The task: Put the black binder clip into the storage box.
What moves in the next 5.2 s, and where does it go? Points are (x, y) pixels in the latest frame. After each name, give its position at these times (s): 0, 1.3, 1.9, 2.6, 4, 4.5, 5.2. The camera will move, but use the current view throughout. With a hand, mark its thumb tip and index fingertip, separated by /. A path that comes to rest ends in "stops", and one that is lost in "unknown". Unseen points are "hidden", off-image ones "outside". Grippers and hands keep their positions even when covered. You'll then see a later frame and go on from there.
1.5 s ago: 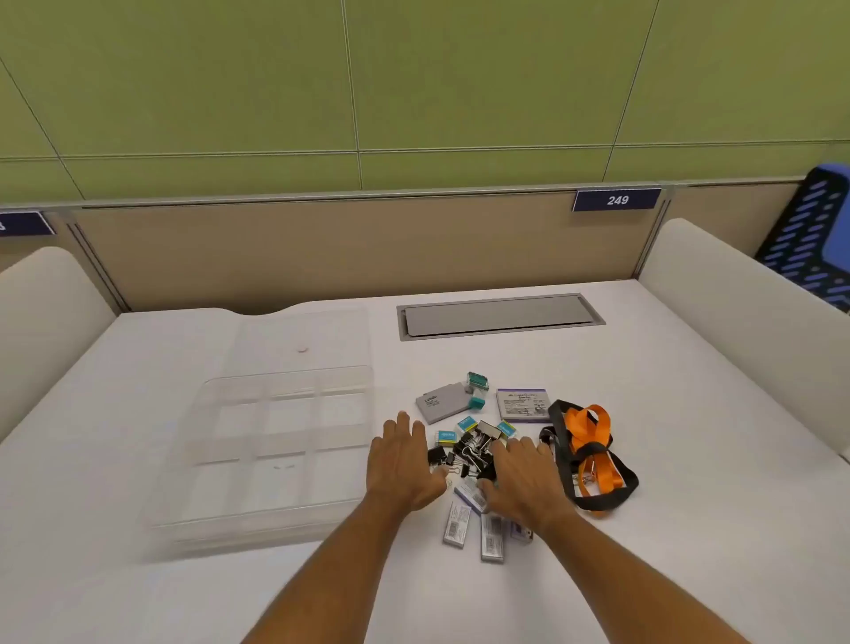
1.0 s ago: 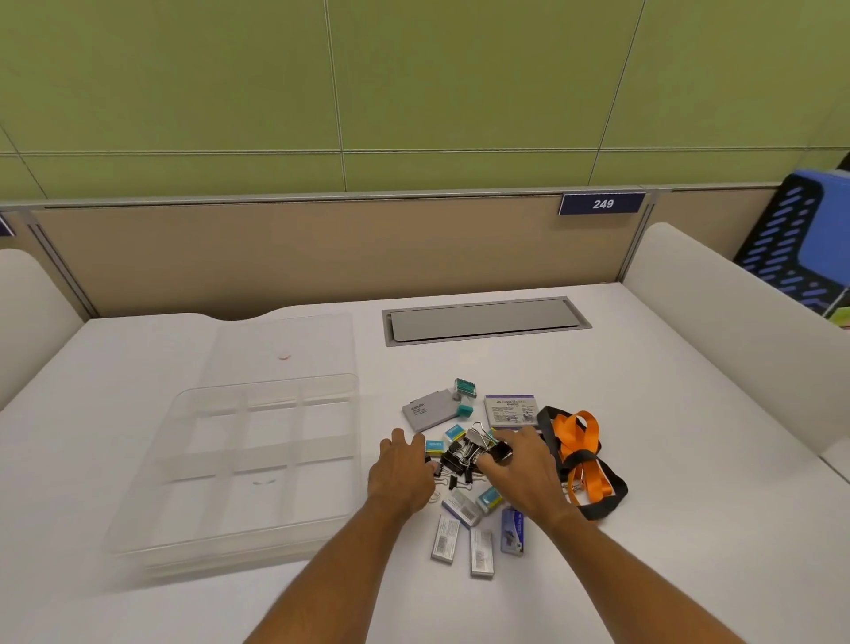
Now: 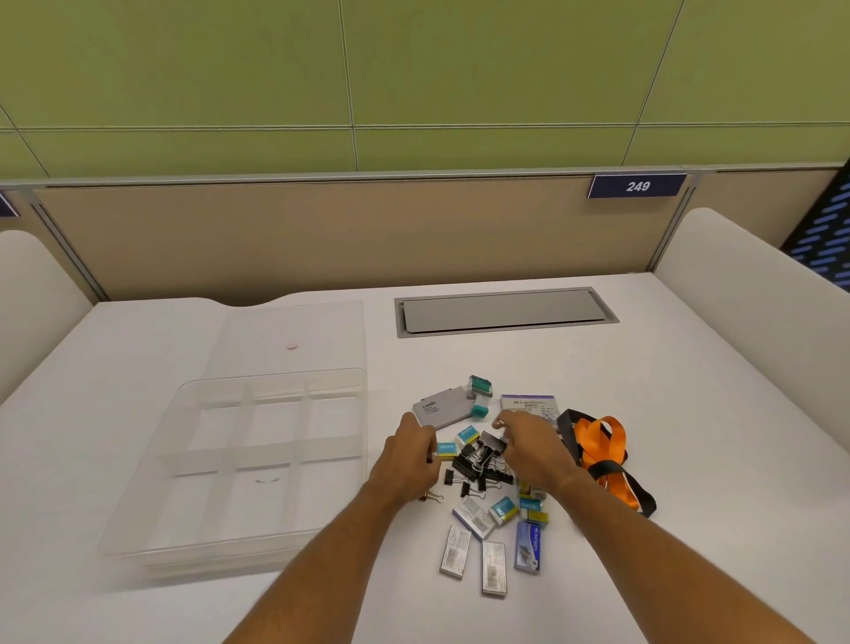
bunch of large black binder clips: (467, 463) (471, 466) (410, 465) (211, 472) (190, 504) (169, 521) (169, 521)
bunch of large black binder clips: (493, 442) (518, 442) (463, 441) (294, 449) (222, 460) (193, 498) (197, 502)
left hand: (432, 452)/(433, 450) (482, 470)/(471, 443) (424, 465)/(403, 467) (210, 480)/(185, 487) (169, 480)/(169, 440) (130, 468)/(112, 416) (139, 471)/(122, 416)
right hand: (500, 442)/(491, 422) (506, 452)/(505, 416) (452, 449)/(458, 433) (270, 460)/(283, 440) (187, 475)/(204, 445) (172, 525)/(166, 479) (176, 493)/(178, 446)

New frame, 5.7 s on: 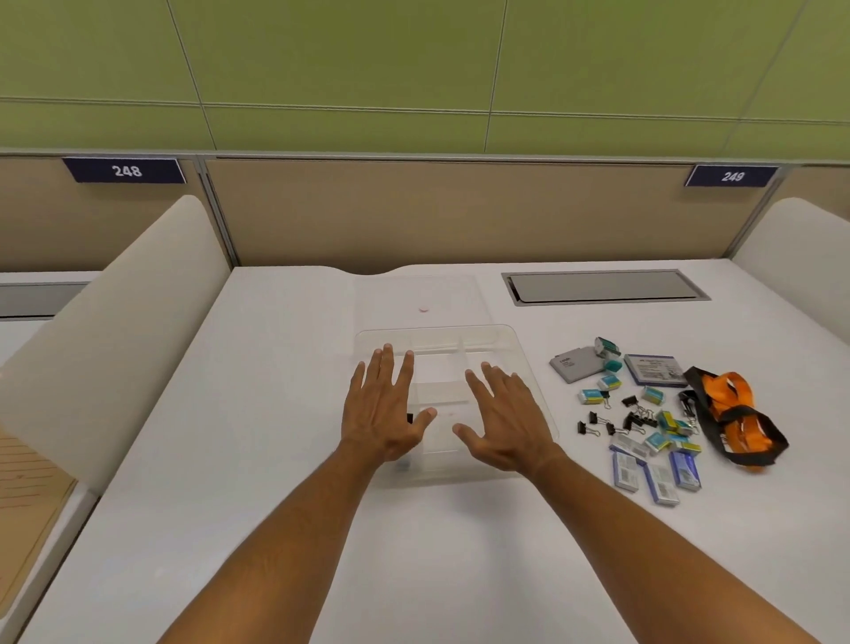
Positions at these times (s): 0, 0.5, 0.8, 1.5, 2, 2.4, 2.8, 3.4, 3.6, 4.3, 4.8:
bunch of small black binder clips: (587, 425) (587, 425) (587, 425) (587, 425) (587, 425) (576, 409) (586, 420) (592, 421) (590, 419) (587, 421) (585, 402)
left hand: (435, 404)/(408, 349) (535, 416)/(507, 357) (591, 430)/(566, 369) (581, 432)/(579, 414) (593, 427)/(587, 416) (582, 417)/(584, 404) (595, 401)/(585, 396) (597, 401)/(594, 409) (597, 413)/(593, 405) (606, 414)/(589, 413) (591, 387)/(606, 403)
right hand: (455, 422)/(471, 368) (556, 430)/(575, 378) (606, 438)/(621, 385) (634, 436)/(634, 388) (623, 425)/(619, 414) (609, 425)/(609, 411) (619, 421)/(611, 406) (622, 420)/(622, 412) (640, 399)/(638, 399) (643, 391)/(651, 402) (627, 417)/(627, 409)

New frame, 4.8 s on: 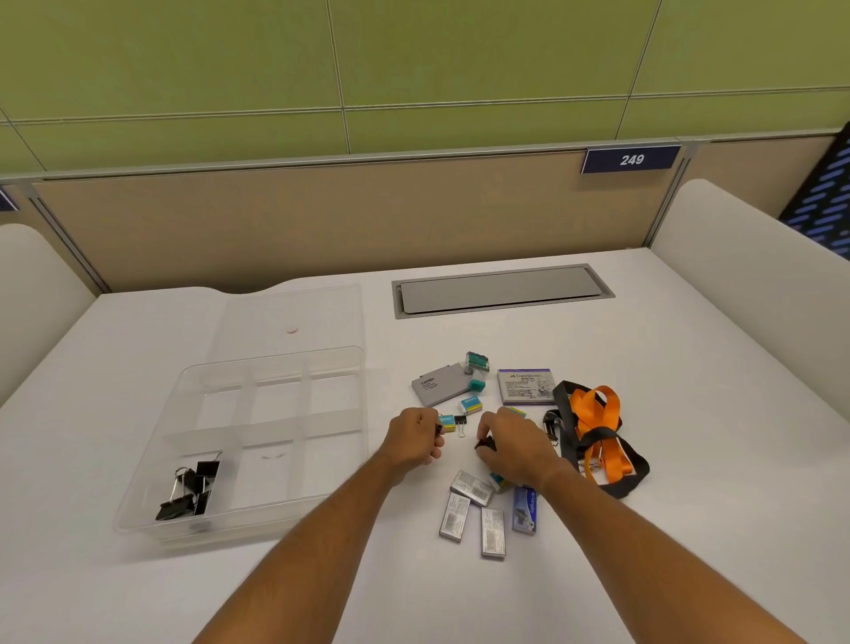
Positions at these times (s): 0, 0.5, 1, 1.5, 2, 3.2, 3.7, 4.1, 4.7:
bunch of small black binder clips: (438, 430) (441, 435) (452, 419) (464, 427) (476, 436) (439, 430) (400, 430) (297, 426) (193, 460)
bunch of small black binder clips: (486, 442) (498, 440) (499, 440) (511, 440) (513, 440) (509, 422) (456, 420) (334, 418) (237, 433)
left hand: (429, 417)/(442, 435) (441, 423)/(448, 427) (464, 418)/(450, 436) (496, 441)/(480, 432) (483, 428)/(464, 425) (449, 426)/(428, 419) (404, 431)/(383, 432) (293, 430)/(277, 431) (188, 466)/(183, 457)
right hand: (477, 446)/(480, 437) (520, 410)/(510, 408) (497, 451)/(515, 434) (516, 442)/(521, 427) (497, 438)/(525, 432) (499, 404)/(497, 410) (447, 403)/(432, 408) (344, 403)/(317, 410) (260, 423)/(234, 427)

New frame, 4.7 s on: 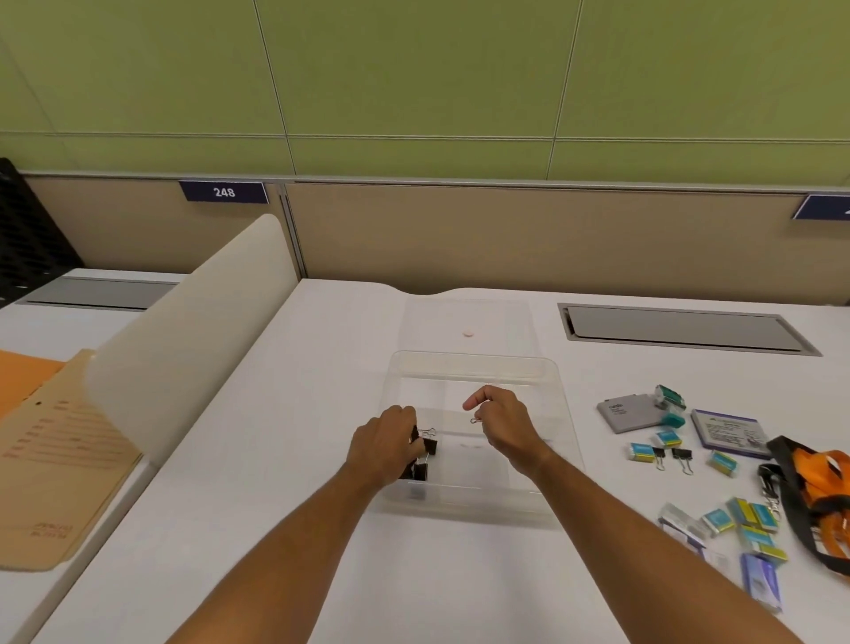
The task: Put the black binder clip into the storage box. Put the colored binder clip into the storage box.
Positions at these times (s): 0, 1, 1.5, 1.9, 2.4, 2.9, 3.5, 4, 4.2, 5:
bunch of small black binder clips: (417, 433) (392, 452) (398, 458) hidden hidden hidden hidden hidden hidden hidden
bunch of small black binder clips: (475, 417) (415, 444) (413, 455) hidden hidden hidden hidden hidden hidden hidden
small black binder clip: (681, 455) (681, 455) (681, 455) (681, 455) (681, 455) (681, 455) (681, 455) (679, 459) (681, 454) (686, 433)
left hand: (416, 437)/(408, 428) (382, 419)/(386, 398) (384, 430)/(387, 397) (422, 434)/(411, 385) (508, 443)/(489, 383) (626, 458)/(600, 396) (676, 473)/(647, 421) (674, 462)/(648, 435) (675, 457)/(649, 437) (679, 440)/(665, 424)
right hand: (490, 412)/(467, 411) (411, 434)/(401, 420) (421, 430)/(397, 402) (447, 435)/(459, 393) (539, 451)/(568, 402) (644, 462)/(672, 418) (682, 462)/(693, 432) (679, 453)/(684, 448) (683, 457)/(682, 452) (696, 441)/(686, 425)

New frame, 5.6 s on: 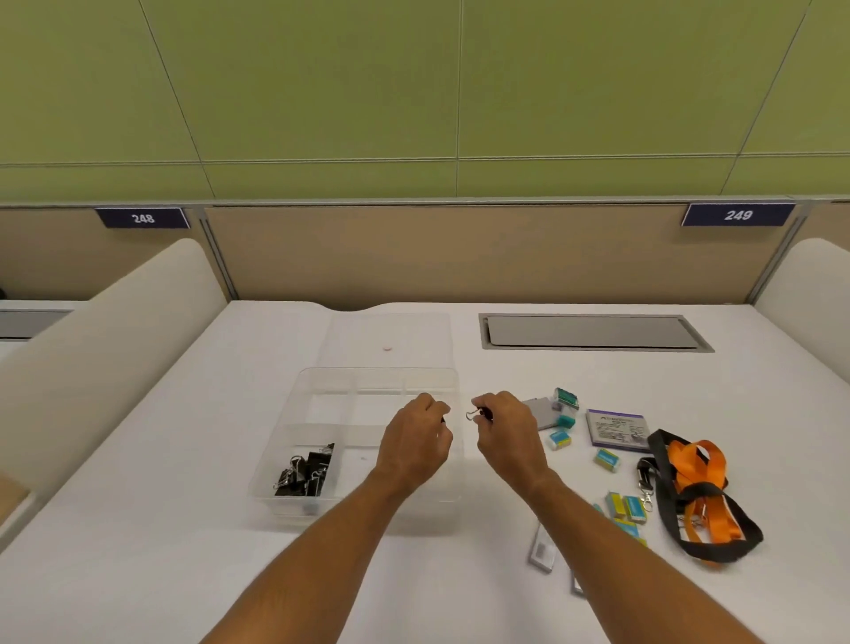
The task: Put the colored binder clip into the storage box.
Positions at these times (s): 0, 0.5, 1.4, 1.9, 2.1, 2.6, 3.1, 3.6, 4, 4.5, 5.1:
small black binder clip: (442, 420) (328, 427) hidden hidden hidden hidden hidden hidden hidden hidden hidden
small black binder clip: (482, 413) (390, 415) (309, 459) hidden hidden hidden hidden hidden hidden hidden hidden
teal and yellow binder clip: (559, 438) (559, 438) (559, 438) (559, 438) (559, 438) (559, 438) (559, 438) (559, 438) (559, 438) (561, 440) (545, 453)
left hand: (438, 421)/(442, 405) (325, 428)/(332, 414) (279, 443)/(281, 403) (332, 445)/(324, 391) (367, 447)/(355, 391) (455, 458)/(441, 398) (531, 477)/(514, 412) (554, 472)/(537, 435) (546, 464)/(538, 445) (570, 448)/(552, 430) (559, 462)/(541, 446)
right hand: (478, 414)/(473, 399) (385, 425)/(388, 405) (306, 433)/(310, 412) (349, 441)/(375, 399) (380, 441)/(410, 397) (471, 454)/(504, 410) (547, 473)/(582, 430) (572, 472)/(601, 432) (588, 468)/(611, 433) (605, 462)/(616, 438) (601, 451)/(608, 426)

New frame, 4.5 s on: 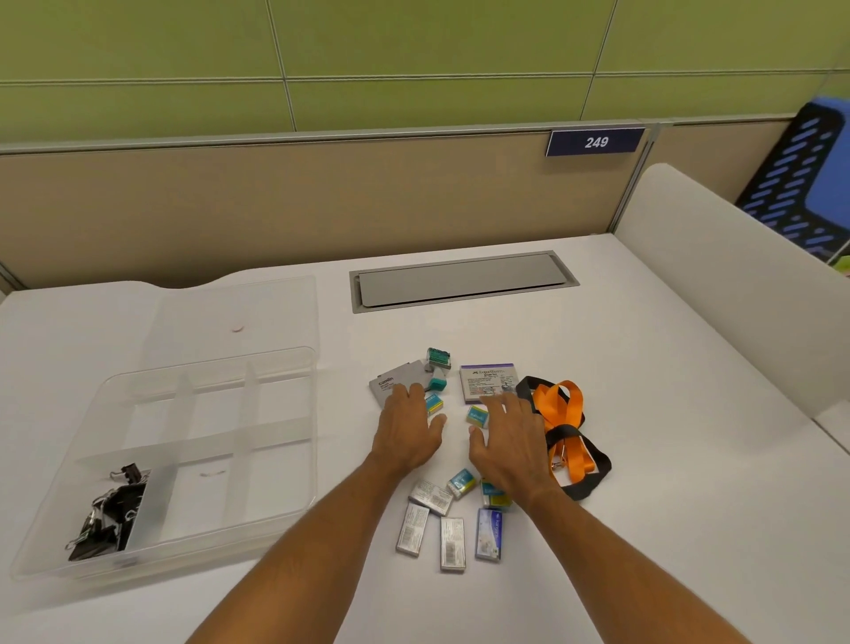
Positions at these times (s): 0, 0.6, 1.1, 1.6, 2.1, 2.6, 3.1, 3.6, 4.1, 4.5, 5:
teal and yellow binder clip: (415, 432) (415, 424) (417, 427) (410, 437) (403, 447) (387, 458) (398, 451) (411, 443) (422, 437) (375, 429) (241, 434)
teal and yellow binder clip: (433, 405) (415, 424) (417, 428) (422, 438) (427, 449) hidden hidden hidden hidden hidden hidden
teal and yellow binder clip: (477, 417) (475, 409) hidden hidden hidden hidden hidden hidden hidden (460, 425) (322, 419)
teal and yellow binder clip: (462, 482) (462, 482) (462, 482) (462, 482) (462, 482) (462, 481) (462, 479) (454, 452) (423, 438) (373, 431) (235, 437)
teal and yellow binder clip: (497, 462) (497, 462) (497, 462) (497, 462) (497, 462) (497, 462) (497, 462) (497, 462) (506, 441) (461, 424) (324, 419)
left hand: (441, 413)/(424, 395) (429, 431)/(411, 417) (426, 437)/(423, 421) (409, 453)/(408, 442) (406, 458)/(408, 450) (393, 465)/(395, 454) (470, 492)/(460, 458) (460, 461)/(446, 445) (428, 443)/(422, 429) (377, 434)/(373, 419) (243, 440)/(240, 430)
right hand: (473, 423)/(485, 394) (470, 412)/(477, 383) (499, 412)/(500, 417) (481, 450)/(485, 441) (464, 446)/(465, 420) (441, 433)/(440, 412) (520, 422)/(525, 439) (522, 456)/(506, 431) (500, 449)/(501, 433) (450, 411)/(437, 408) (313, 406)/(309, 408)

